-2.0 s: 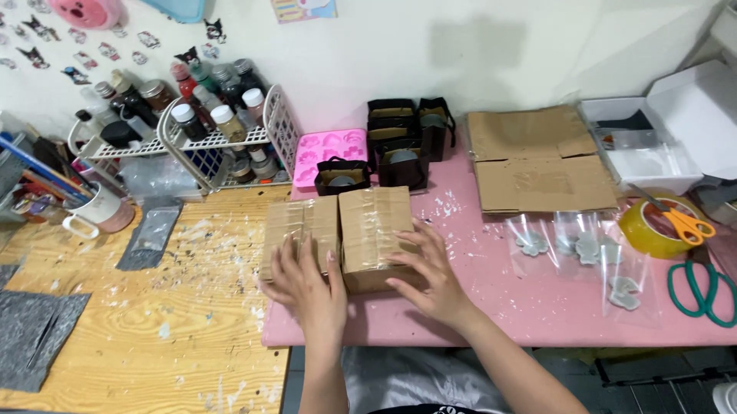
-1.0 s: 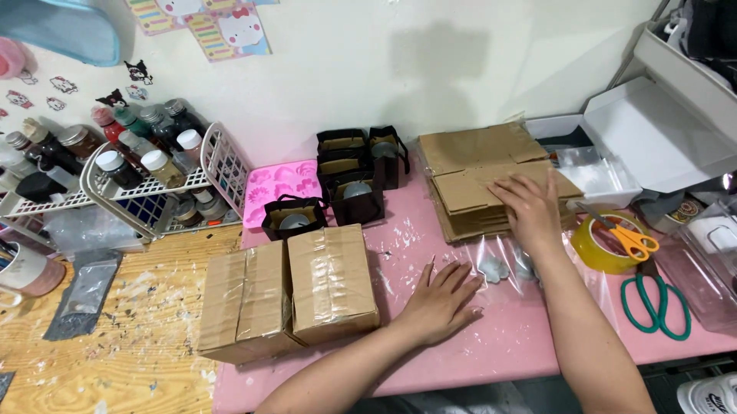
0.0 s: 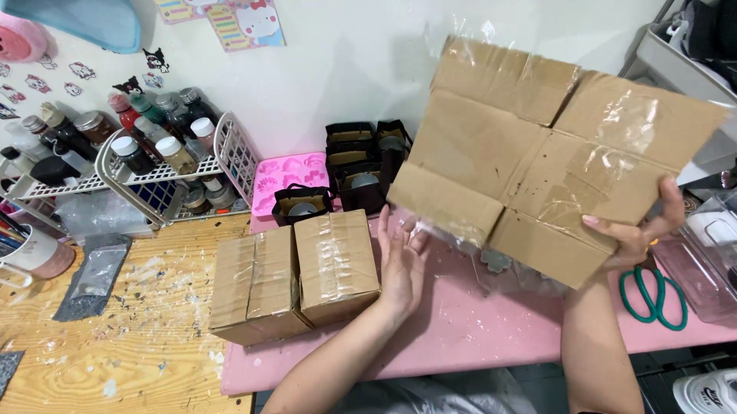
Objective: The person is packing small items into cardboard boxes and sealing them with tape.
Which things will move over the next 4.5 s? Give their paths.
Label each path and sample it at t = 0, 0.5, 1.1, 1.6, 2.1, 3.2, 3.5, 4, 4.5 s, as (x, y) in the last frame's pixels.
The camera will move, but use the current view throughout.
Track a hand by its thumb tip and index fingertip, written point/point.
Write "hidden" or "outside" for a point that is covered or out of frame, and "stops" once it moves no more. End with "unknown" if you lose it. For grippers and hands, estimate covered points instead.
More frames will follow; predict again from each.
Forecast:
brown cardboard box: (547, 164) (554, 222) (556, 244) (514, 259) (476, 270) (461, 292) (444, 280) (437, 276) (435, 279)
left hand: (391, 233)/(388, 208) (422, 242)/(392, 225) (436, 245)/(425, 220) (450, 273)/(446, 236) (429, 276)/(426, 227) (423, 245)/(419, 248) (396, 228)/(395, 226) (396, 227)/(396, 225) (412, 233)/(395, 226)
right hand: (588, 212)/(587, 225) (609, 255)/(611, 278) (647, 296)/(678, 265) (533, 312)/(571, 273) (487, 319)/(537, 262) (490, 268)/(496, 235) (470, 250)/(470, 226) (470, 285)/(463, 253) (461, 288)/(451, 263)

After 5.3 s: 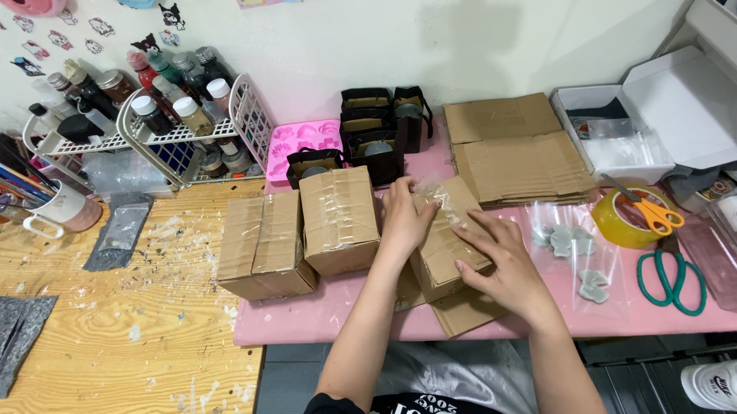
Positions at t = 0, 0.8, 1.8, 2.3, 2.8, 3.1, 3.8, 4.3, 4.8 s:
brown cardboard box: (451, 245) (450, 243) (453, 246) (454, 250) (454, 246) (451, 244) (452, 245) (461, 251) (486, 229)
left hand: (437, 203)/(415, 182) (427, 183)/(429, 179) (443, 185)/(437, 186) (441, 187)/(438, 185) (445, 186)/(438, 186) (445, 186)/(439, 186) (447, 185)/(439, 185) (444, 187)/(439, 185) (416, 190)/(429, 183)
right hand: (459, 267)/(457, 228) (466, 250)/(452, 221) (474, 236)/(454, 223) (461, 210)/(446, 204) (480, 234)/(467, 234) (482, 244)/(463, 231) (476, 247)/(467, 238) (519, 285)/(551, 250) (543, 288)/(569, 254)

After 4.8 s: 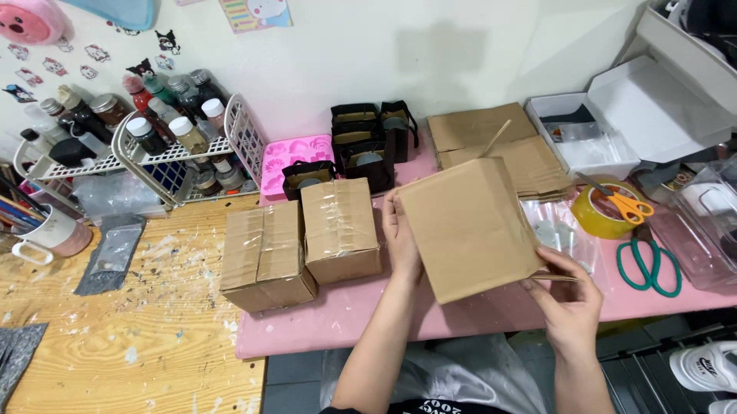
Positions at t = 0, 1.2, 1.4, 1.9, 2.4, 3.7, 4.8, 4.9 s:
brown cardboard box: (470, 230) (437, 243) (433, 248) (438, 245) (443, 242) (452, 248) (444, 251) (444, 249)
small black gift bag: (366, 168) (366, 168) (366, 168) (366, 168) (366, 168) (447, 231) (460, 260) (460, 260)
left hand: (402, 198)/(414, 190) (422, 275)/(396, 259) (440, 318)/(422, 287) (432, 298)/(423, 288) (430, 297)/(426, 286) (436, 308)/(425, 291) (448, 303)/(431, 261) (448, 301)/(431, 260)
right hand: (526, 283)/(546, 249) (468, 249)/(481, 207) (459, 239)/(447, 182) (437, 250)/(432, 222) (445, 269)/(430, 248) (465, 224)/(464, 206) (346, 177)/(345, 165) (324, 163)/(329, 152)

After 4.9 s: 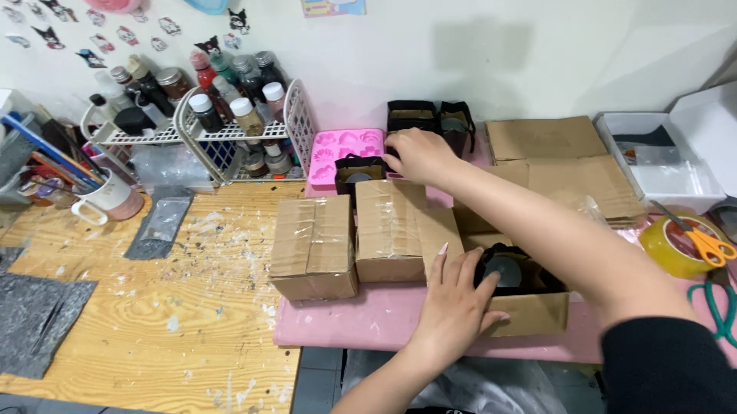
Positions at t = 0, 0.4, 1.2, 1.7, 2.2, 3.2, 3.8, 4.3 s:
brown cardboard box: (507, 265) (500, 267) (512, 261) (512, 261) (520, 259) stops
small black gift bag: (360, 173) (364, 168) (514, 214) (517, 229) (517, 229) (506, 231) (508, 237) (515, 240)
left hand: (506, 320)/(491, 274) (506, 317)/(493, 269) (500, 321)/(490, 284) (489, 313)/(471, 250) (501, 302)/(485, 243) (501, 261)/(488, 244) (496, 281)/(492, 254) (501, 263)/(492, 242)
right hand: (385, 159)/(390, 148) (383, 150)/(389, 155) (547, 181)/(550, 174) (561, 208)/(571, 197) (579, 270)/(572, 227) (513, 233)/(498, 214) (512, 245)/(489, 222) (516, 222)/(505, 213)

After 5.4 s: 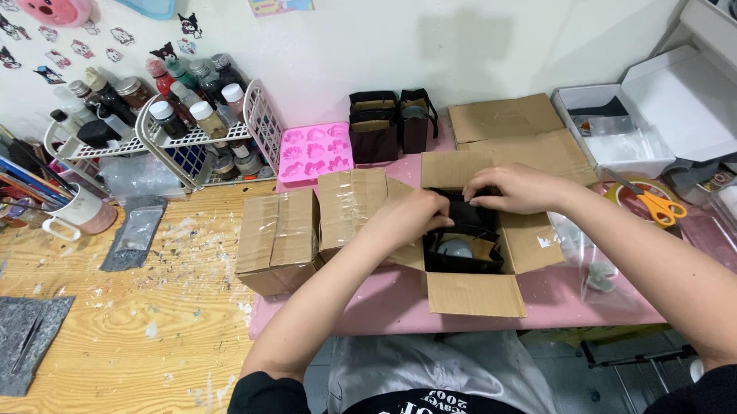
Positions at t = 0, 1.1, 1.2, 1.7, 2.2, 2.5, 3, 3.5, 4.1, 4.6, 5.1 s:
small black gift bag: (463, 215) (470, 219) (471, 218) (468, 215) (473, 211) (475, 205) stops
left hand: (453, 227)/(444, 222) (459, 244)/(458, 209) (459, 240)/(451, 205) (455, 231)/(457, 216) (458, 235)/(458, 218) (456, 236)/(451, 182) (442, 179)/(428, 127) (458, 243)/(465, 209) (451, 215)/(439, 173) (462, 226)/(463, 200) (481, 225)/(481, 194)
right hand: (476, 206)/(470, 200) (474, 241)/(465, 211) (481, 254)/(469, 212) (478, 232)/(481, 219) (546, 230)/(535, 209) (520, 253)/(537, 204) (493, 297)/(542, 238) (493, 249)/(581, 218) (488, 246)/(522, 212) (485, 247)/(518, 207) (516, 235)/(512, 224)

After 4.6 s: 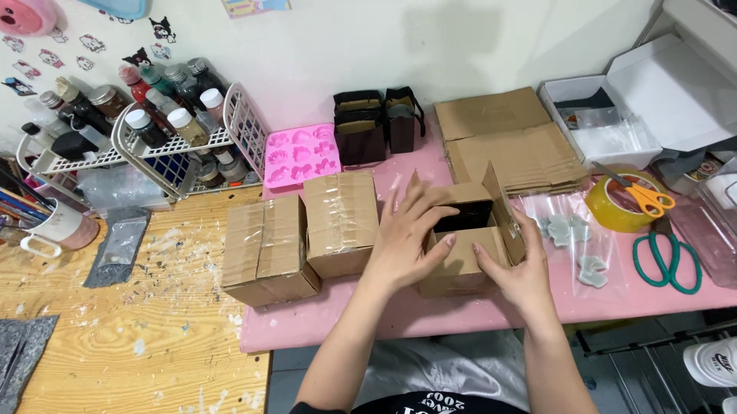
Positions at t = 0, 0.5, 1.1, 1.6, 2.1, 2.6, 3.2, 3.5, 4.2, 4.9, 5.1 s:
left hand: (452, 231)/(452, 205) (472, 228)/(470, 196) (429, 216)/(403, 168) (426, 215)/(417, 173) (437, 219)/(431, 189) (436, 219)/(431, 188) (448, 221)/(432, 185) (444, 214)/(436, 184) (445, 198)/(438, 187) stops
right hand: (477, 249)/(508, 208) (508, 236)/(503, 225) (469, 267)/(468, 227) (461, 273)/(463, 233) (467, 265)/(460, 229) (476, 256)/(463, 228) (470, 259)/(460, 231) (456, 273)/(452, 241) (449, 264)/(448, 234) (452, 294)/(458, 267) (444, 286)/(458, 247)

